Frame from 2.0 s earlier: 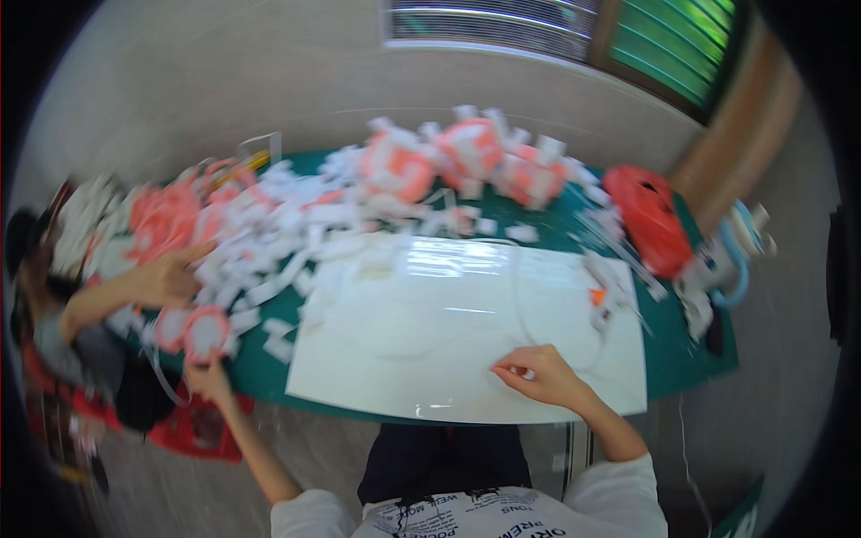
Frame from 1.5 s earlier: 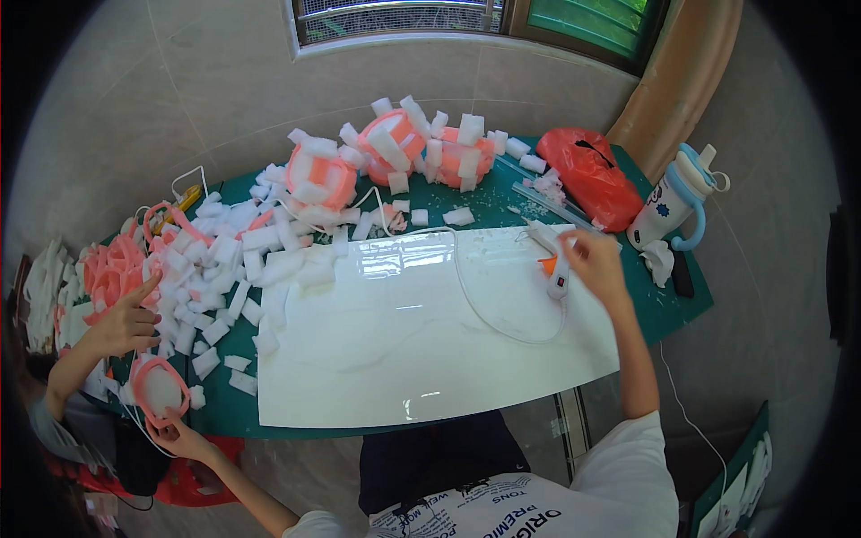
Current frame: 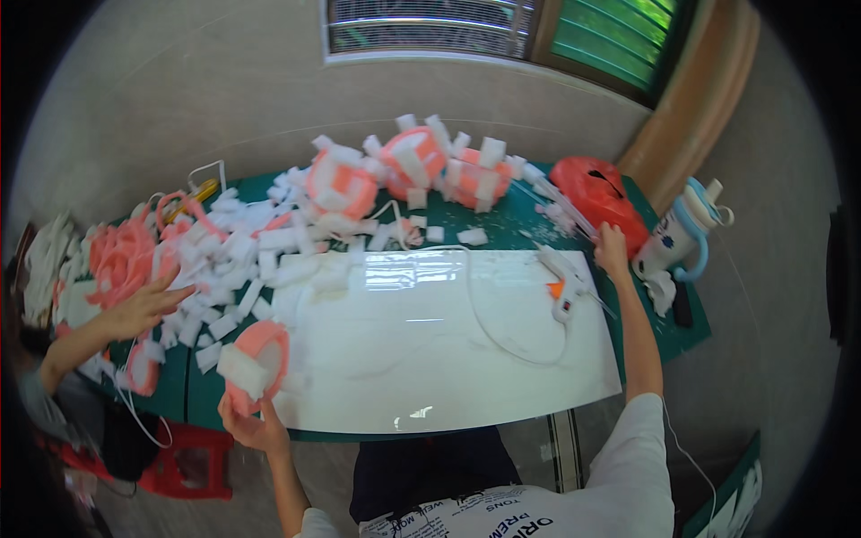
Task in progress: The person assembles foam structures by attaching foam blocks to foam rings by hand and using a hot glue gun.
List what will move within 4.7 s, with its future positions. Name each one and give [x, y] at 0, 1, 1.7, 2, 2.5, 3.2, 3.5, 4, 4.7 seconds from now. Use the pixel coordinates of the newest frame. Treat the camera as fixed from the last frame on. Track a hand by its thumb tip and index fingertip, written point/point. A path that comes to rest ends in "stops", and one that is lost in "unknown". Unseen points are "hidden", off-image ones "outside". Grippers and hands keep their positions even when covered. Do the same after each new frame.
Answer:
pink foam ring with white base and blocks: [256, 364] [272, 361] [283, 351] [280, 350] [299, 352] [286, 360] [282, 361] [278, 363] hidden
black glossy case: [596, 180] [596, 180] [596, 180] [596, 180] [596, 180] [596, 180] [610, 186] [619, 199] [632, 298]
single translucent glue stick: [576, 215] [614, 129] [161, 288] hidden hidden hidden hidden hidden hidden
left hand: [259, 395]/[224, 395] [268, 389]/[234, 383] [283, 375]/[250, 367] [283, 374]/[251, 365] [292, 379]/[259, 365] [276, 383]/[244, 369] unknown
right hand: [595, 237]/[601, 234] [612, 187]/[613, 179] [227, 304]/[200, 289] [327, 282]/[300, 242] [547, 252]/[540, 226] [599, 240]/[599, 224] [615, 210]/[615, 194] [626, 223]/[624, 215] [640, 309]/[647, 306]

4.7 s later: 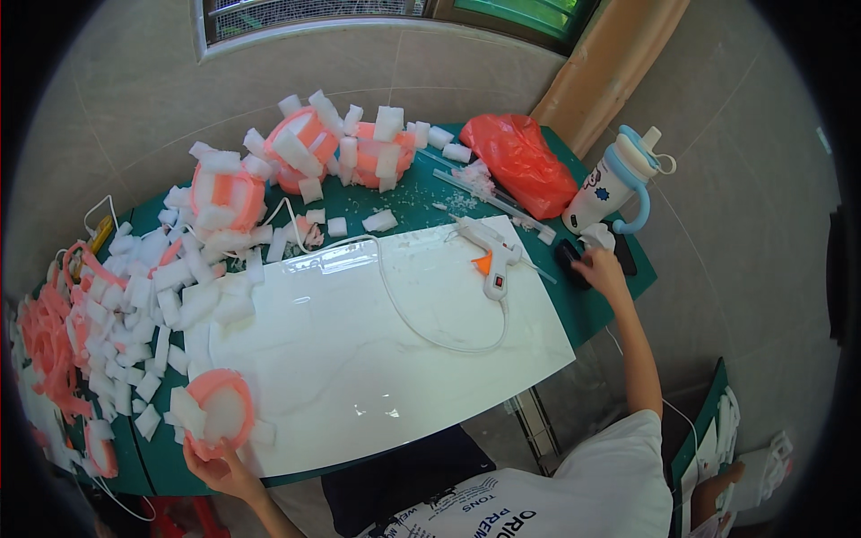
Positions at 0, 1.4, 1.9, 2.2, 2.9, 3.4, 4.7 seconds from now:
red plastic bag: [519, 163] [520, 160] [520, 160] [529, 164] [519, 159] [538, 159] [527, 162]
right hand: [577, 264]/[584, 259] [559, 176]/[560, 169] [536, 191]/[546, 194] [584, 206]/[589, 209] [535, 191]/[530, 184] [574, 154]/[572, 153] [511, 165]/[507, 158]

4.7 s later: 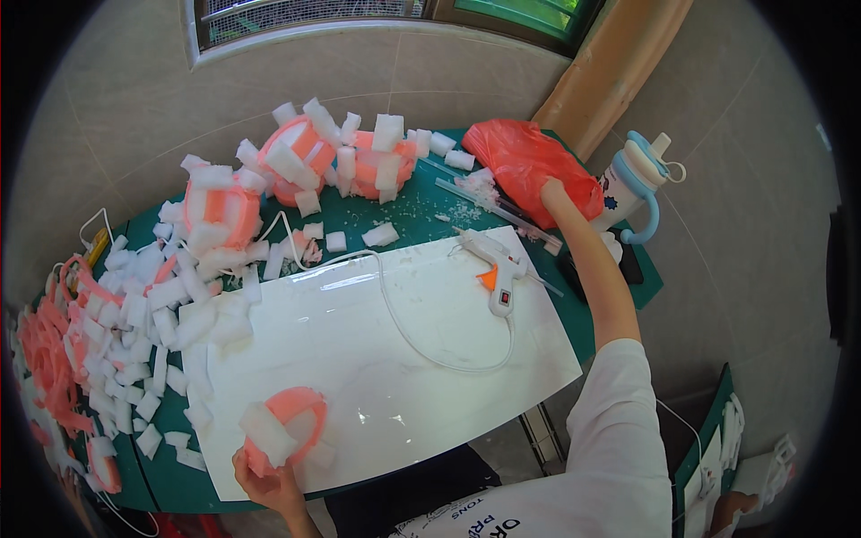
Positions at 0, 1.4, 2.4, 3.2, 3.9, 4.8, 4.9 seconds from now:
pink foam ring with white base and blocks: [285, 428] [290, 425] [286, 426] [287, 425] [290, 421] [296, 415] [296, 411]
left hand: [280, 457]/[237, 447] [284, 458]/[241, 447] [281, 458]/[239, 448] [281, 456]/[240, 445] [284, 451]/[241, 440] [300, 436]/[263, 422] [299, 432]/[262, 417]
right hand: [513, 171]/[509, 163] [530, 165]/[528, 158] [544, 182]/[542, 177] [558, 139]/[559, 132] [562, 156]/[557, 160] unknown

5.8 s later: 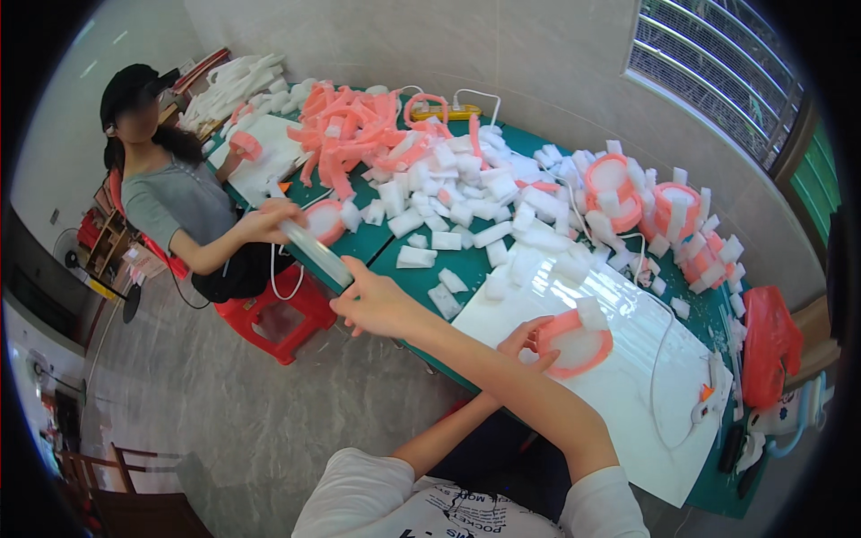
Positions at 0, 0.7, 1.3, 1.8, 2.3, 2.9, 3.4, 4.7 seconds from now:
pink foam ring with white base and blocks: [572, 342] [561, 338] [570, 340] [567, 337] [566, 339] [563, 327] [617, 277] [612, 298]
white hot glue gun: [714, 391] [714, 391] [714, 391] [714, 391] [714, 391] [714, 391] [714, 391] [663, 349]
bundle of glue sticks: [316, 252] [223, 219] hidden hidden hidden hidden hidden hidden
left hand: [555, 352]/[548, 317] [538, 350]/[528, 311] [549, 353]/[540, 317] [549, 349]/[541, 313] [546, 354]/[537, 315] [544, 341]/[530, 297] [597, 274]/[598, 229] [600, 310]/[609, 281]
right hand: [331, 306]/[339, 274] [646, 438]/[643, 421] [752, 397]/[759, 370] [763, 387]/[767, 369] [744, 451]/[749, 444] [741, 459]/[745, 452] [702, 410]/[705, 421] [633, 384]/[643, 359]

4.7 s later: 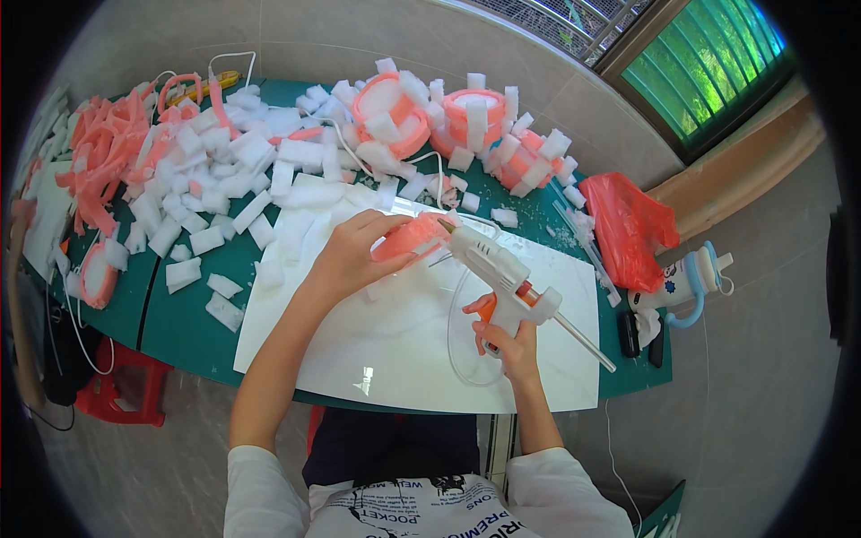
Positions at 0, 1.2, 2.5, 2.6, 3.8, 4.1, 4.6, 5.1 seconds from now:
pink foam ring with white base and blocks: [414, 238] [412, 237] [440, 235] [440, 236] [416, 233] [412, 238] [403, 242] [399, 241]
white hot glue gun: [500, 276] [492, 286] [553, 275] stops
white foam block: hidden hidden hidden hidden [469, 195] [450, 213] [444, 221] [438, 221]
left hand: [405, 257]/[404, 220] [406, 252]/[399, 221] [434, 253]/[426, 228] [435, 254]/[428, 227] [405, 247]/[401, 214] [408, 255]/[400, 221] [409, 256]/[402, 223] [404, 247]/[396, 220]
right hand: [477, 327]/[479, 295] [487, 342]/[483, 296] [270, 227]/[261, 220] [271, 223]/[262, 216] [481, 209]/[484, 178] [469, 217]/[460, 199] [441, 239]/[443, 214] [433, 249]/[435, 217]

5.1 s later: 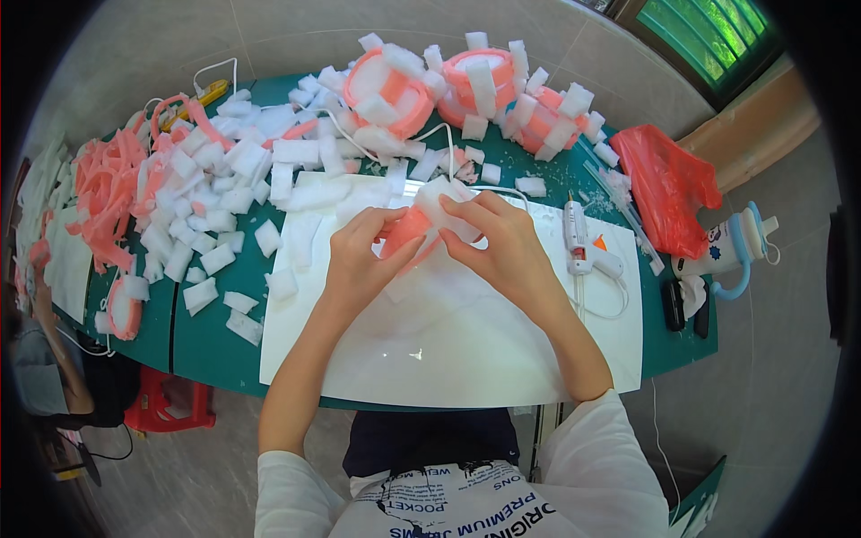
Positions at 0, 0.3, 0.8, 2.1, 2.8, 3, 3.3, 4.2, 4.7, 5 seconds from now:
white foam block: [448, 208] [447, 213] [442, 214] [425, 228] [417, 223] [418, 228] [425, 230] stops
left hand: [416, 240]/[403, 212] [417, 245]/[404, 216] [416, 248]/[401, 213] [402, 254]/[415, 205] [396, 255]/[405, 206] [396, 256]/[404, 207] [400, 258]/[406, 208] [409, 263]/[427, 209] [403, 260]/[419, 207] [399, 254]/[420, 212]
right hand: [446, 241]/[444, 204] [449, 244]/[446, 209] [446, 247]/[441, 214] [437, 254]/[434, 226] [430, 251]/[423, 213] [426, 262]/[421, 217] [454, 265]/[433, 218] [444, 276]/[428, 230] [442, 271]/[429, 226] [439, 271]/[424, 222]

